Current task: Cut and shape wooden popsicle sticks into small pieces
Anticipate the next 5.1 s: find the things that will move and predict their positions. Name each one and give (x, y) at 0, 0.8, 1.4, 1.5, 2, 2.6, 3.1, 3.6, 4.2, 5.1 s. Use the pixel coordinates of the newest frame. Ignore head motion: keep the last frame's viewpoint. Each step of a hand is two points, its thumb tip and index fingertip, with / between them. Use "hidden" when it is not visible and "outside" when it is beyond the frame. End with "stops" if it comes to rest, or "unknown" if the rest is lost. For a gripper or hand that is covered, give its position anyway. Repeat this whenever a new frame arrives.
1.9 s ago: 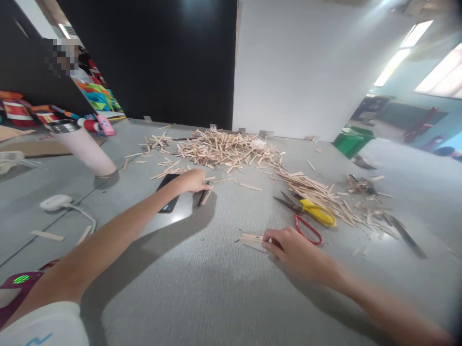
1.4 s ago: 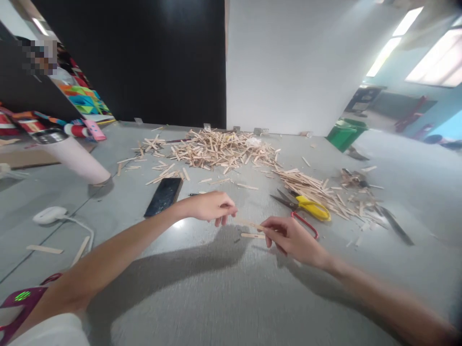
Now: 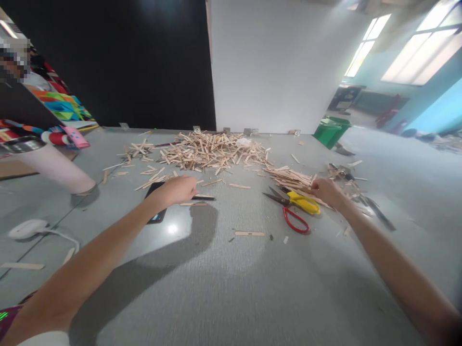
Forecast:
marked wooden popsicle stick: (250, 234) (250, 234) (250, 234) (250, 234) (250, 235) (249, 212) (254, 220) (250, 226) (250, 231) (191, 203)
wooden popsicle stick: (193, 204) (193, 204) (193, 204) (193, 204) (194, 204) (228, 183) (235, 201) (236, 200) (240, 214) (193, 200)
plain wooden popsicle stick: hidden hidden (248, 246) (247, 246) (252, 246) (252, 246) (252, 246) (252, 246) (252, 246) (250, 229)
left hand: (198, 198)/(195, 192) (199, 185)/(195, 183) (206, 198)/(206, 193) unknown

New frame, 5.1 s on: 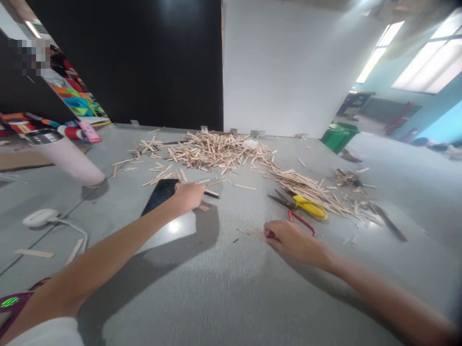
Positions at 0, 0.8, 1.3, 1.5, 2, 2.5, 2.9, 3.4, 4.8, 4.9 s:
black pen: (208, 193) (249, 215) (266, 252) (296, 214) (283, 219) (270, 222) stops
plain wooden popsicle stick: (255, 232) (250, 228) (255, 229) (257, 229) (252, 230) (246, 236) (244, 236) stops
left hand: (204, 203)/(203, 195) (242, 215)/(247, 216) (258, 247)/(267, 241) (257, 254)/(256, 237) (257, 263)/(249, 239) (264, 282)/(248, 245) (264, 280)/(248, 246) stops
right hand: (271, 239)/(269, 244) (260, 230)/(255, 214) (261, 239)/(268, 244) (268, 216)/(270, 223) (257, 219)/(265, 225) (247, 228)/(259, 238) stops

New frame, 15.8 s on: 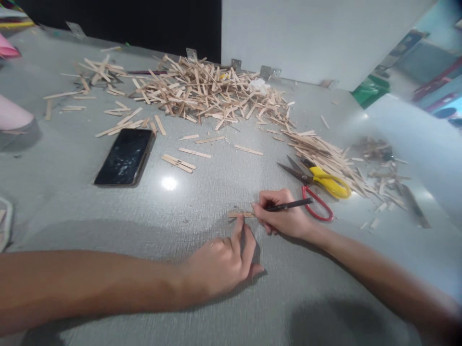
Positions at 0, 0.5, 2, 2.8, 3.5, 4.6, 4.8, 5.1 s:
black pen: (284, 206) (284, 206) (278, 204) (279, 203) (280, 202) (249, 165) stops
yellow utility knife: (323, 177) (323, 177) (323, 177) (323, 177) (323, 177) (318, 174) (318, 174) (353, 138)
plain wooden popsicle stick: (241, 214) (241, 214) (241, 214) (241, 214) (242, 214) (249, 211) stops
left hand: (262, 268)/(247, 229) (262, 268)/(247, 229) (262, 267)/(247, 228) (261, 267)/(248, 228) (262, 266)/(247, 228) (258, 256)/(249, 225) stops

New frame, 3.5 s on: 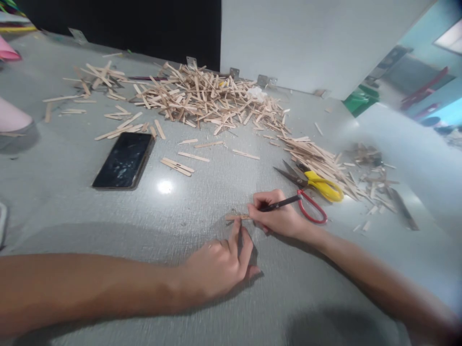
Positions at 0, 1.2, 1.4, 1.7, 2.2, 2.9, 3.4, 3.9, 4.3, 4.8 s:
black pen: (276, 205) (246, 169) stops
yellow utility knife: (318, 182) (314, 179) (313, 178) (345, 145) (293, 164) (301, 181) (303, 191) (311, 214) (310, 204) (305, 197)
plain wooden popsicle stick: (239, 217) (247, 214) (247, 214) (247, 213) (247, 212) (245, 212) (247, 210) (245, 211) (246, 211) (243, 207)
left hand: (259, 269)/(245, 231) (254, 259)/(246, 228) (254, 258)/(245, 226) (254, 256)/(246, 225) (252, 252)/(247, 219) (250, 250)/(246, 218) (250, 248)/(248, 218) (248, 242)/(247, 217) (245, 240)/(245, 215) (247, 242)/(250, 215)

